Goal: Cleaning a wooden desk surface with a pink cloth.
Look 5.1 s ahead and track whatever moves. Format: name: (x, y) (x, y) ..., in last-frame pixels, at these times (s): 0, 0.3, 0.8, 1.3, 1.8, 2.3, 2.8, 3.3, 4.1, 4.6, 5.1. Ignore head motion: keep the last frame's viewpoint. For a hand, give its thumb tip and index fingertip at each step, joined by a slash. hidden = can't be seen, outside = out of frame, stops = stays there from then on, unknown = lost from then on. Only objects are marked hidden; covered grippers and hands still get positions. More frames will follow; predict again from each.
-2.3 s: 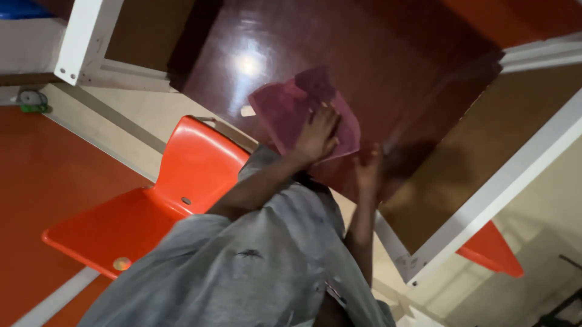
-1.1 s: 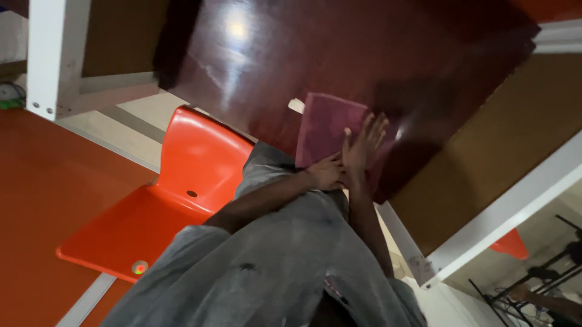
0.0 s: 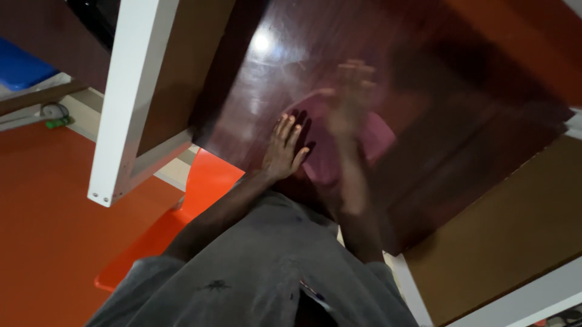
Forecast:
pink cloth: (338, 136) (411, 132) (350, 84) (329, 81) (332, 70) (328, 63) (322, 59) (279, 119) (291, 131) (361, 42) (293, 117)
left hand: (306, 148)/(296, 125) (294, 132)/(282, 107) (304, 137)/(291, 117) (286, 133)/(268, 110) (298, 138)/(274, 114) (299, 137)/(270, 112) (296, 140)/(261, 116) (288, 191)/(253, 175) (287, 184)/(250, 176) (296, 181)/(264, 167) (284, 178)/(251, 167)
right hand: (352, 84)/(362, 72) (363, 80)/(385, 63) (302, 64)/(320, 32) (306, 41)/(327, 4) (272, 70)/(275, 40) (294, 66)/(296, 45) (256, 93)/(264, 86) (246, 153)/(228, 138) (255, 157)/(239, 134) (319, 60)/(331, 23) (251, 148)/(240, 129)

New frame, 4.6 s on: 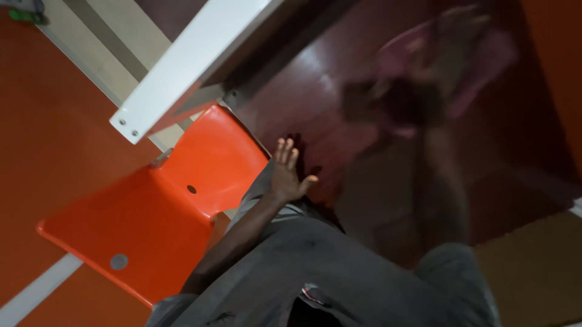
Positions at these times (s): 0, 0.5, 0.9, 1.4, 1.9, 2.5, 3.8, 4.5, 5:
pink cloth: (444, 71) (334, 112) (353, 117) (485, 204) (376, 194) (379, 220) (373, 249) (349, 235) (380, 227)
left hand: (315, 177)/(293, 149) (307, 169)/(280, 144) (330, 187)/(317, 155) (339, 185)/(336, 155) (353, 201)/(349, 169) (356, 192)/(378, 171) (321, 231)/(321, 221) (299, 187)/(300, 194) (346, 169)/(350, 176)
right hand: (392, 69)/(425, 39) (276, 123)/(277, 99) (327, 125)/(330, 103) (487, 175)/(511, 175) (333, 171)/(337, 155) (364, 191)/(366, 187) (431, 257)/(430, 246) (407, 253)/(396, 251) (428, 243)/(420, 235)

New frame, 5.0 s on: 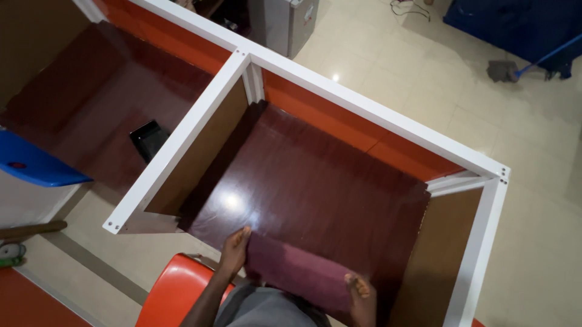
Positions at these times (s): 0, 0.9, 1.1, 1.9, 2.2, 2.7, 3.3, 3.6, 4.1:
pink cloth: (298, 272) (320, 261) (316, 262) (324, 230) (325, 225) (312, 276) (324, 284) (356, 270) (328, 293)
left hand: (246, 229)/(254, 235) (300, 226)/(294, 212) (322, 260)/(316, 237) (326, 216)/(319, 189) (326, 222)/(318, 198) (310, 296)/(311, 272) (270, 300)/(273, 281) (280, 300)/(282, 278) (311, 302)/(318, 270)
right hand: (348, 276)/(345, 276) (364, 254)/(374, 248) (347, 262)/(365, 252) (324, 233)/(338, 216) (324, 236)/(341, 220) (312, 283)/(312, 275) (315, 254)/(330, 239) (366, 237)/(386, 230) (322, 277)/(339, 263)

